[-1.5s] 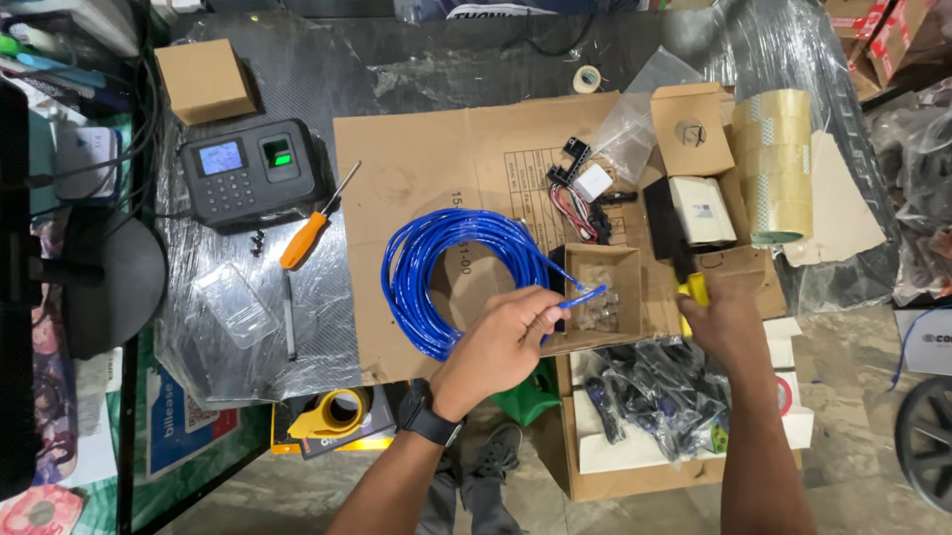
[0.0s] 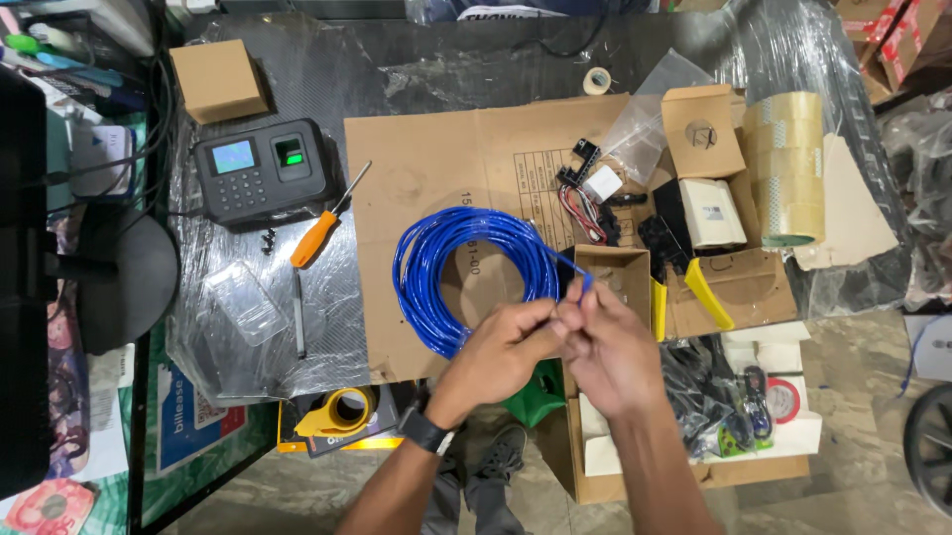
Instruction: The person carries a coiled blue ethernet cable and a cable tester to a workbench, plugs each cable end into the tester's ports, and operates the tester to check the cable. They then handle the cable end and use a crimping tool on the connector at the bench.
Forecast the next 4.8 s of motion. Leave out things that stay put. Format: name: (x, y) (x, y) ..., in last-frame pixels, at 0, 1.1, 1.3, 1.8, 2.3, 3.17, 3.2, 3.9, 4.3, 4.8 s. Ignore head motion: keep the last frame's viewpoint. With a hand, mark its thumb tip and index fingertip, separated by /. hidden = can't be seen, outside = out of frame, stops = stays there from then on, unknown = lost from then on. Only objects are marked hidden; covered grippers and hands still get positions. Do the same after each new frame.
short blue cable jacket piece: (586, 282) (588, 248) (569, 272) (512, 282) stops
left hand: (566, 330)/(577, 320) (548, 318)/(518, 329) (539, 330)/(531, 334) (531, 313)/(534, 338) (532, 314)/(534, 256) (533, 327)/(529, 307) (532, 325)/(527, 307) (561, 313)/(563, 330) (555, 309)/(551, 309) (549, 313)/(556, 307)
right hand: (587, 291)/(574, 294) (596, 251)/(580, 242) (576, 262)/(566, 251) (559, 292)/(555, 265) (567, 326)/(571, 314) (574, 306)/(565, 298) (571, 307)/(564, 302) (567, 347)/(577, 330) (660, 306)/(682, 281) (659, 288)/(654, 305)

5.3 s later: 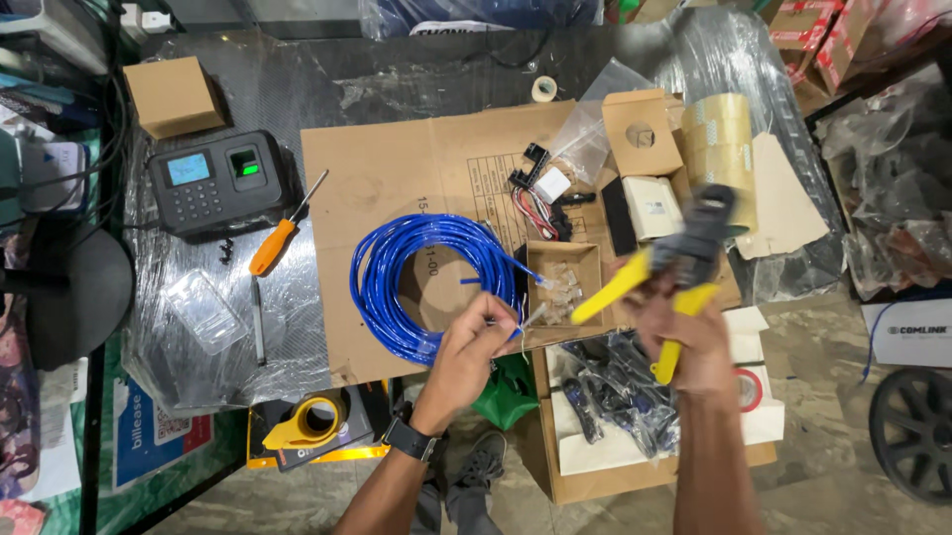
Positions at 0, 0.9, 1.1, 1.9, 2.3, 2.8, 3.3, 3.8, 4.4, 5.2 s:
yellow-handled crimping tool: (677, 270) (501, 344) (496, 342) (580, 284) (618, 281) stops
left hand: (509, 322)/(509, 327) (499, 352)/(509, 331) (497, 356)/(508, 333) (497, 308)/(509, 318) (493, 314)/(502, 312) (505, 329)/(514, 318) (525, 338)/(532, 333) (518, 329)/(522, 325) stops
right hand: (649, 322)/(649, 265) (538, 373)/(537, 301) (529, 382)/(538, 307) (570, 326)/(602, 277) (624, 298)/(639, 277) (621, 289)/(630, 283) (551, 360)/(558, 363) (576, 319)/(570, 313) (564, 335)/(549, 320) (576, 309)/(582, 305)

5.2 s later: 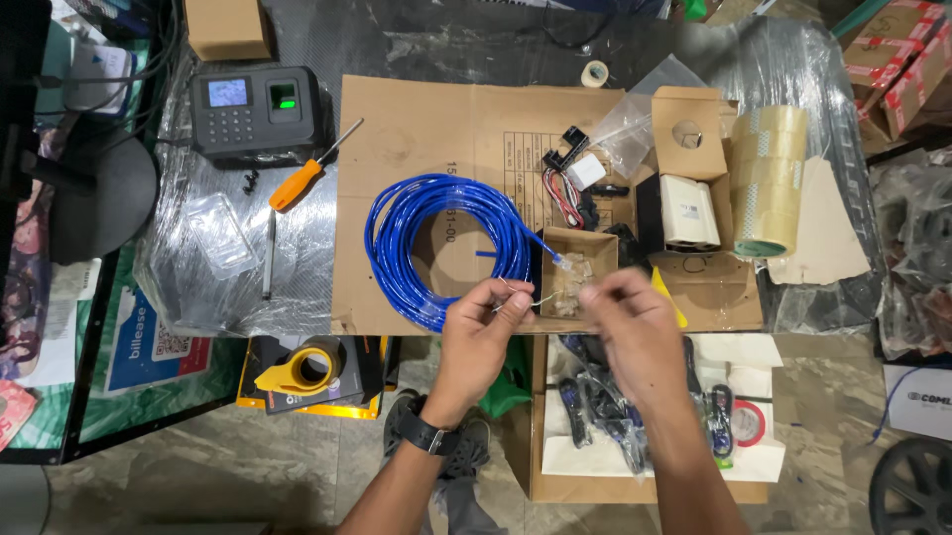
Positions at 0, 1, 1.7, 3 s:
right hand: (589, 293)/(596, 291) (577, 307)/(556, 309) (553, 340)/(555, 330) (520, 334)/(524, 309)

